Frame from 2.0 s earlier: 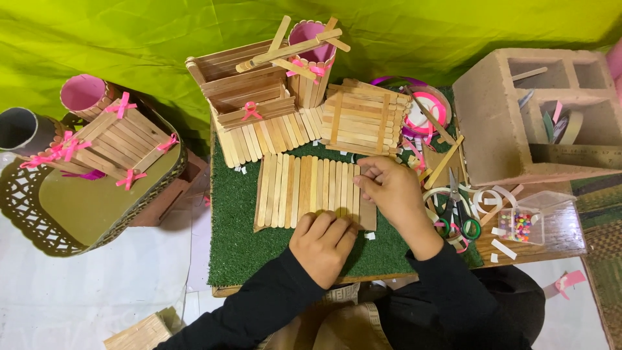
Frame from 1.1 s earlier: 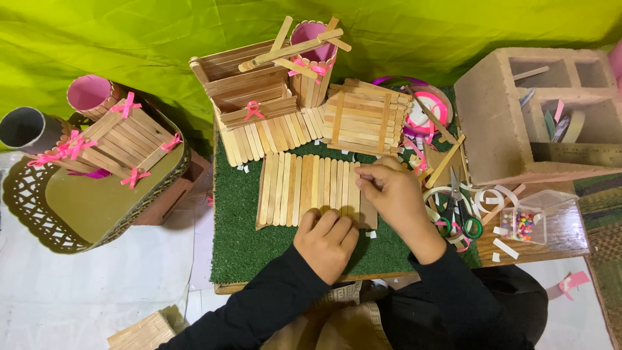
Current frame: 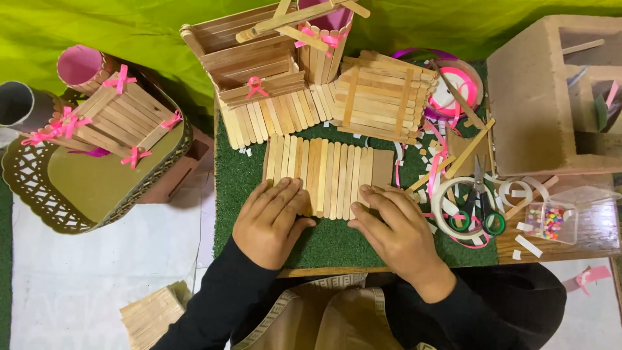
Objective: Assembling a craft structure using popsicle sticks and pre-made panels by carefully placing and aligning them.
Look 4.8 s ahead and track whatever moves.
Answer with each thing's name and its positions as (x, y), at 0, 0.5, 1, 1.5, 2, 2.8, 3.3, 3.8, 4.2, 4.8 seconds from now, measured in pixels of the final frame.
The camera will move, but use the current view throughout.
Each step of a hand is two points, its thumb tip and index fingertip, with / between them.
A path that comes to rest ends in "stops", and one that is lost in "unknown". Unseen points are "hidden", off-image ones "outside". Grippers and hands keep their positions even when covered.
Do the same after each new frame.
left hand: (318, 217)/(305, 193) (315, 213)/(302, 196) (311, 209)/(301, 197) (315, 212)/(301, 198) (316, 220)/(306, 205) (304, 206)/(298, 210) (303, 207)/(297, 207) (302, 203)/(294, 210) (301, 199)/(293, 204) (295, 202)/(291, 205)
right hand: (350, 216)/(349, 206) (346, 213)/(350, 208) (341, 216)/(350, 209) (366, 215)/(365, 209) outside (551, 95)/(538, 98) outside/(617, 13) (566, 75)/(558, 78) (600, 38)/(605, 52) (566, 51)/(558, 54)

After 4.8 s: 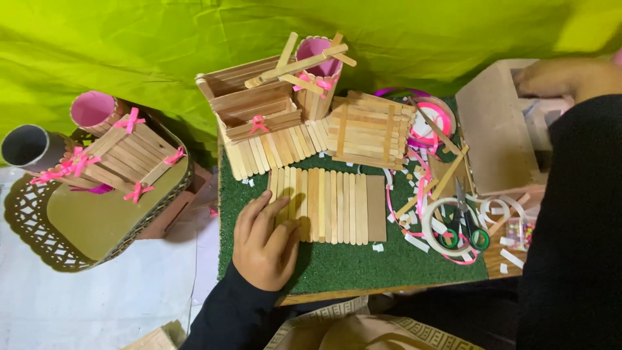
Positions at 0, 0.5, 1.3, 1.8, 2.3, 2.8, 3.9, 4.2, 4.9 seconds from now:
wooden popsicle stick: hidden hidden (571, 34) (372, 206) (368, 205) stops
left hand: (296, 225)/(291, 228) (297, 226)/(293, 226) (299, 224)/(294, 228) (356, 238)/(360, 234) (357, 242)/(365, 234) (357, 243)/(364, 234) (357, 242)/(365, 235) (359, 244)/(367, 235) (365, 251)/(372, 240)
right hand: (516, 87)/(510, 89) (539, 99)/(524, 104) (549, 41)/(539, 29) (372, 197)/(374, 178) (372, 196)/(371, 177) (371, 203)/(374, 178) (369, 204)/(376, 185) (368, 204)/(368, 196) (368, 208)/(365, 204)

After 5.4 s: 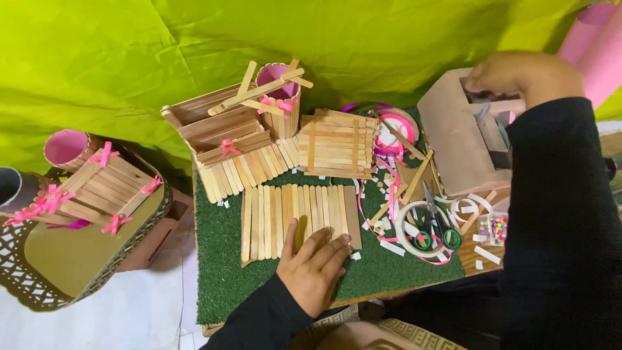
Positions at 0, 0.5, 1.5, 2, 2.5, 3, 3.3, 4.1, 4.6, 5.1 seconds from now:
pale popsicle stick: hidden hidden (476, 81) (425, 177) (367, 222) (350, 214) (339, 216) (334, 219) stops
left hand: (344, 265)/(351, 246) (343, 265)/(351, 245) (343, 264)/(352, 248) (323, 270)/(320, 247) (251, 250)/(243, 235) (274, 256)/(266, 240) (333, 266)/(338, 250) (332, 264)/(340, 252) (333, 262)/(341, 251) (337, 263)/(345, 249)
right hand: (467, 84)/(473, 84) (478, 96)/(469, 84) (490, 74)/(503, 75) (431, 185)/(414, 164) (373, 223)/(373, 194) (352, 217)/(354, 190) (343, 218)/(344, 195) (344, 221)/(345, 208) (345, 222)/(347, 211) (343, 223)/(344, 215)

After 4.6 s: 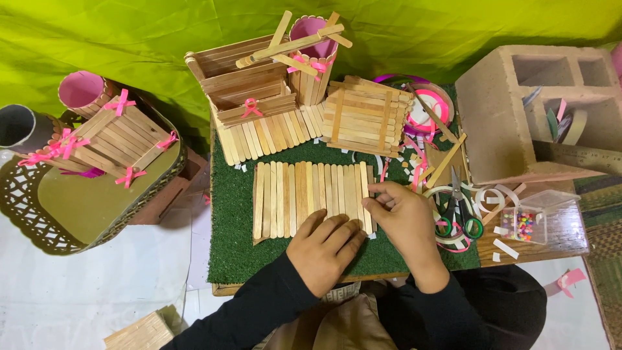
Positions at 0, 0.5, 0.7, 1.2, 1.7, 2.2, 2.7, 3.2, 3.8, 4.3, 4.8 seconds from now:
pale popsicle stick: (365, 197) (365, 198) (366, 200) (363, 178) (367, 191) (369, 214) stops
popsicle stick panel with crossbars: (363, 120) (363, 120) (363, 120) (363, 120) (363, 120) (363, 120) (373, 119) (389, 132) (252, 180) (249, 187) (235, 191)
left hand: (353, 241)/(364, 231) (358, 242)/(368, 229) (361, 241)/(369, 229) (357, 244)/(365, 233) (350, 246)/(371, 232) (329, 275)/(347, 265) (299, 277)/(311, 264) (264, 213)/(258, 184) (253, 201)/(256, 201) (250, 204)/(252, 196) (238, 204)/(235, 191)
right hand: (367, 202)/(370, 191) (365, 203)/(366, 195) (374, 201)/(365, 196) (368, 201)/(362, 198) (374, 206)/(362, 198) (380, 157)/(382, 145) (378, 145)/(376, 131) (444, 139)/(441, 141) (322, 177)/(316, 156) (356, 214)/(354, 197) (277, 238)/(284, 192)

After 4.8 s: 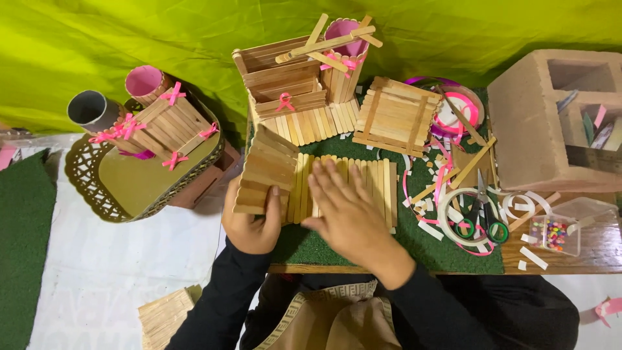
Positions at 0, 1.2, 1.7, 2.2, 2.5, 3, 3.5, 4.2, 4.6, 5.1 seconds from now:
popsicle stick panel with crossbars: (266, 171) (313, 147) (315, 148) (284, 171) (289, 173) stops
left hand: (268, 184)/(266, 172) (294, 154)/(287, 152) (292, 163)/(286, 156) (288, 181)/(289, 158) (297, 184)/(290, 155) (291, 191)/(284, 152) (287, 196)/(282, 152) (286, 194)/(283, 152) stops
right hand: (300, 221)/(309, 180) (334, 158)/(344, 156) (330, 151)/(340, 143) (315, 175)/(310, 140) (315, 178)/(308, 149) (316, 178)/(304, 155) (365, 146)/(369, 125) (402, 177)/(407, 167) (326, 188)/(302, 170) (316, 165)/(296, 148)

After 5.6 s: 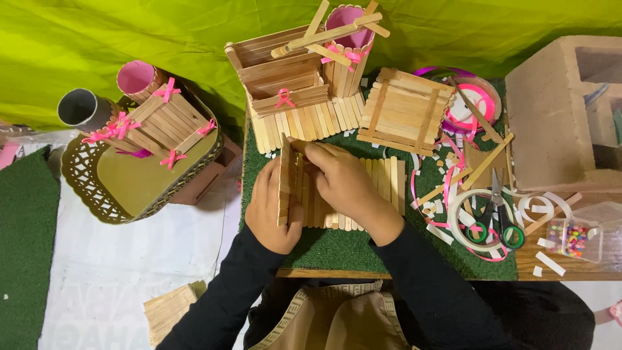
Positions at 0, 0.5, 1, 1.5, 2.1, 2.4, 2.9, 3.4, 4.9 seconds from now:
popsicle stick panel with crossbars: (289, 179) (290, 179) (286, 178) (288, 177) (283, 179) (271, 178) (322, 231) (305, 192) (277, 178)
popsicle stick panel with crossbars: (405, 112) (405, 112) (405, 111) (409, 107) (358, 129) (414, 133) (410, 134) (410, 134) (405, 135)
left hand: (290, 200)/(285, 154) (289, 198)/(285, 153) (287, 199)/(283, 156) (289, 200)/(285, 155) (287, 199)/(284, 167) (279, 196)/(276, 187) (319, 234)/(321, 228) (286, 191)/(290, 176) (263, 189)/(253, 167)
right hand: (320, 168)/(299, 151) (307, 166)/(291, 143) (419, 146)/(426, 125) (443, 123)/(443, 122) (406, 122)/(400, 114) (460, 119)/(456, 104) (344, 189)/(338, 155) (326, 158)/(327, 127) (442, 153)/(420, 135)

